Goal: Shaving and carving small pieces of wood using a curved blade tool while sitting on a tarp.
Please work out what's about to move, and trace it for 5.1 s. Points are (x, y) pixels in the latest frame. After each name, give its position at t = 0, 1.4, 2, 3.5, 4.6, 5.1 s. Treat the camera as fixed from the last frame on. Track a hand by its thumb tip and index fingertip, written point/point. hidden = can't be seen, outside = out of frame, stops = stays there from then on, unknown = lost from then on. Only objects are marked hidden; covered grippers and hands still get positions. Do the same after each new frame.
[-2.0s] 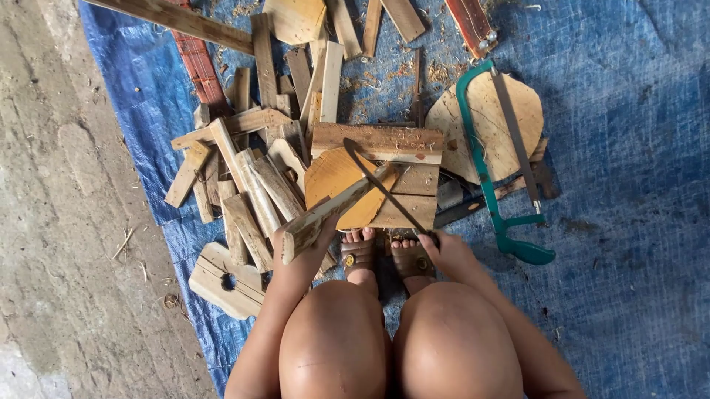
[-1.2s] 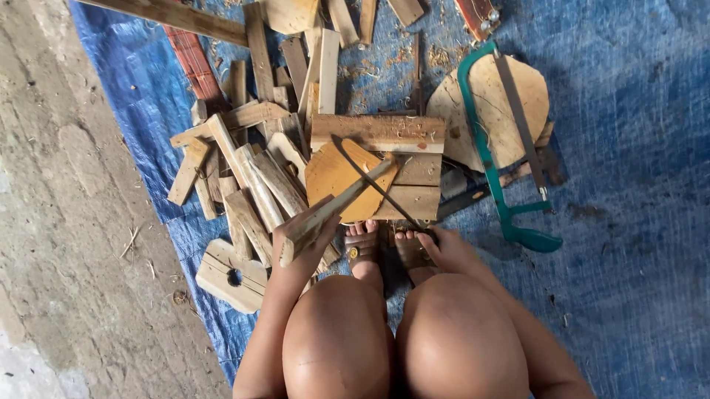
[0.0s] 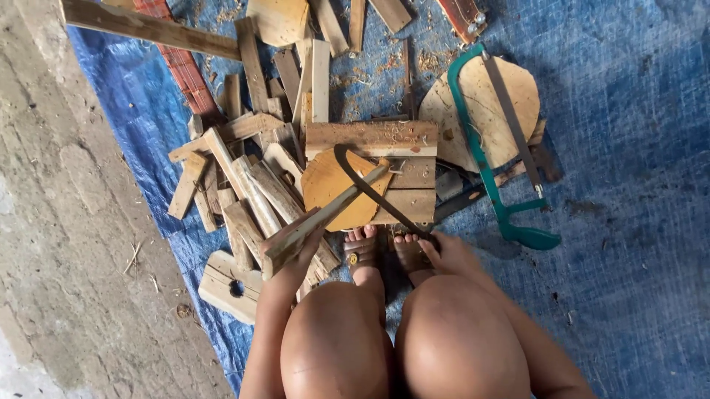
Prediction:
long-handled curved blade: (397, 215) (469, 185) (459, 181) (459, 186) (529, 141) (604, 118)
pale wooden stick with brown patches: (326, 215) (285, 202) (263, 218) stops
orange-yellow wooden disc: (341, 186) (341, 186) (341, 186) (338, 157) (365, 144) (368, 166)
left hand: (321, 231)/(315, 214) (221, 232)/(244, 228) (230, 268)/(248, 262) (320, 182)/(314, 166) (362, 150)/(344, 141) (368, 168)/(350, 166)
right hand: (424, 242)/(432, 238) (472, 206)/(488, 213) (466, 213)/(484, 213) (463, 216)/(479, 207) (501, 163)/(500, 171) (565, 123)/(560, 137)

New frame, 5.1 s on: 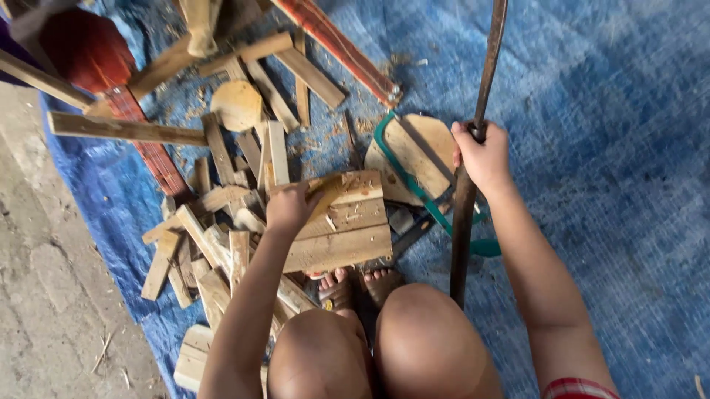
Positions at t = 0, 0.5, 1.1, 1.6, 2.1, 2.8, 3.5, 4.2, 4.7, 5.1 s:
long-handled curved blade: (480, 116) (484, 101) (427, 143) (381, 187) (372, 195) (368, 192) (371, 202) (393, 177) (381, 185) (382, 210)
orange-yellow wooden disc: (322, 194) (322, 179) (324, 170) (320, 173) (320, 172) (319, 171) (322, 168) (333, 165) stops
left hand: (321, 194)/(306, 196) (323, 183)/(306, 184) (319, 179)/(306, 180) (321, 181)/(304, 183) (321, 177)/(301, 181) (318, 174)/(297, 181) (322, 170)/(301, 177) (333, 171)/(315, 176) stops
right hand: (456, 126)/(456, 137) (450, 133)/(457, 130) (419, 201)/(418, 201) (401, 217)/(398, 233) (389, 222)/(391, 239) (385, 224)/(388, 240) (389, 231)/(392, 246) (403, 213)/(405, 233) (399, 221)/(403, 240) (395, 248)/(407, 250)

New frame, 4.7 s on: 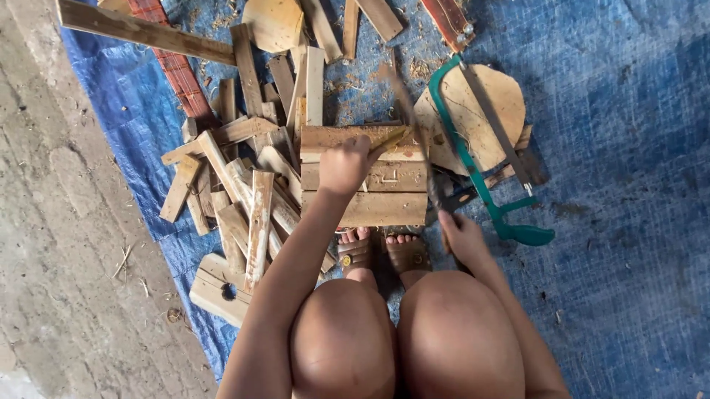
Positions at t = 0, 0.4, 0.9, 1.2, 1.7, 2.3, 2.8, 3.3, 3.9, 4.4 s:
long-handled curved blade: (430, 172) (422, 197) (429, 191) (425, 191) (422, 185) (423, 186) (424, 183) (421, 189) (441, 170) (421, 192)
left hand: (382, 151)/(360, 152) (379, 147)/(359, 147) (379, 145)/(358, 146) (386, 144)/(372, 146) (385, 141)/(366, 146) (389, 149)/(368, 152) (385, 148)/(365, 152) (390, 157)/(369, 157) (387, 155)/(366, 159) (387, 160)/(371, 162)
right hand: (443, 215)/(442, 235) (430, 241)/(440, 244) (447, 234)/(448, 257) (441, 232)/(443, 255) (446, 213)/(433, 245) (435, 221)/(436, 250) (442, 214)/(437, 252) (432, 225)/(433, 248) (454, 210)/(451, 241) (433, 225)/(433, 251)

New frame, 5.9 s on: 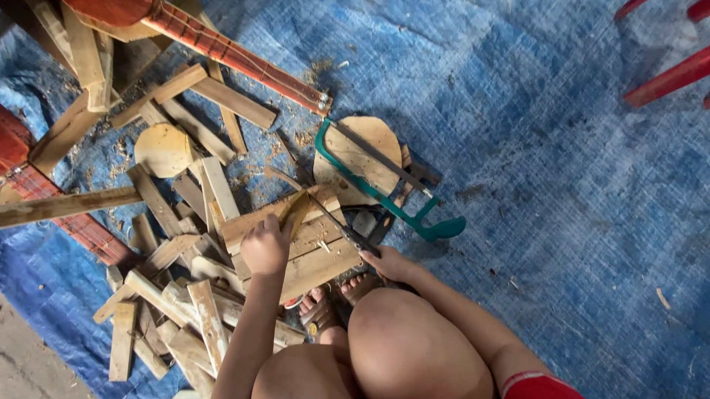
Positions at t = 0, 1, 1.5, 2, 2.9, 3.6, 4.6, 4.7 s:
long-handled curved blade: (342, 227) (342, 230) (365, 181) (343, 232) (340, 218) (337, 208) (334, 212) (340, 233)
right hand: (365, 252)/(372, 265) (367, 259)/(373, 275) (382, 219)/(380, 244) (370, 250)/(373, 281) (371, 247)/(379, 267) (368, 242)/(382, 270) (364, 246)/(378, 276) (368, 258)/(388, 259)

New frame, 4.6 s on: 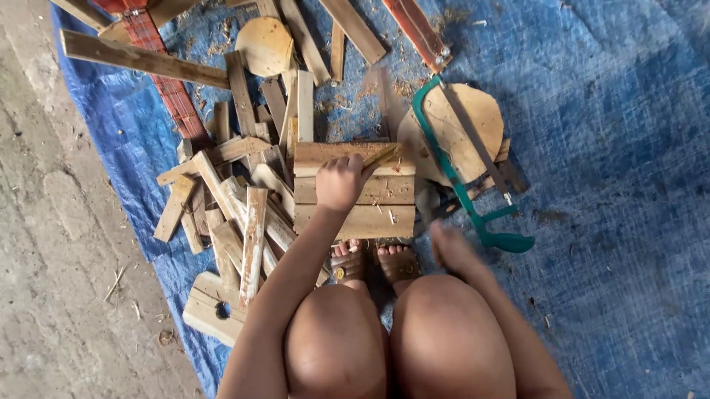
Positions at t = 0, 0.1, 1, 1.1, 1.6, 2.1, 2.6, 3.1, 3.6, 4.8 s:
long-handled curved blade: (417, 177) (409, 200) (435, 181) (477, 159) (413, 203) (412, 202) (411, 202) (410, 203) (445, 190) (425, 198)
orange-yellow wooden disc: (375, 160) (373, 159) (378, 164) (375, 161) (376, 162) (373, 169) (374, 165) (369, 162) (352, 170) (328, 199)
left hand: (375, 166)/(354, 168) (372, 166)/(351, 169) (368, 167)/(355, 168) (369, 167)/(355, 167) (373, 169)/(355, 170) (374, 174)/(352, 176) (373, 172)/(353, 171) (369, 167)/(348, 169) (351, 165)/(325, 172) (307, 213)/(292, 192)
right hand: (434, 224)/(436, 257) (430, 235)/(445, 243) (463, 219)/(453, 247) (475, 208)/(459, 237) (430, 235)/(433, 260) (432, 235)/(435, 268) (427, 237)/(430, 267) (415, 236)/(420, 247) (457, 227)/(441, 260) (443, 235)/(440, 264)

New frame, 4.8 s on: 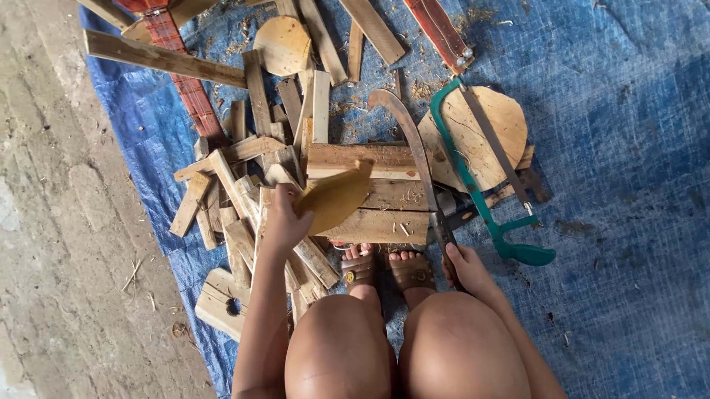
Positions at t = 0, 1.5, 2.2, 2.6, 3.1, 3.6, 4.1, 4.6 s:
long-handled curved blade: (432, 202) (431, 189) (433, 186) (435, 187) (435, 185) (433, 182) (432, 183) (466, 169)
orange-yellow wooden disc: (333, 199) (370, 163) (380, 167) (379, 168) (380, 167) stops
left hand: (311, 213)/(296, 192) (357, 187)/(338, 183) (363, 190)/(346, 183) stops
right hand: (449, 241)/(445, 270) (454, 230)/(452, 264) (451, 223)/(446, 261) (468, 220)/(451, 260) (456, 225)/(449, 257) (445, 226)/(446, 248) (465, 210)/(449, 253) (478, 215)/(467, 240)

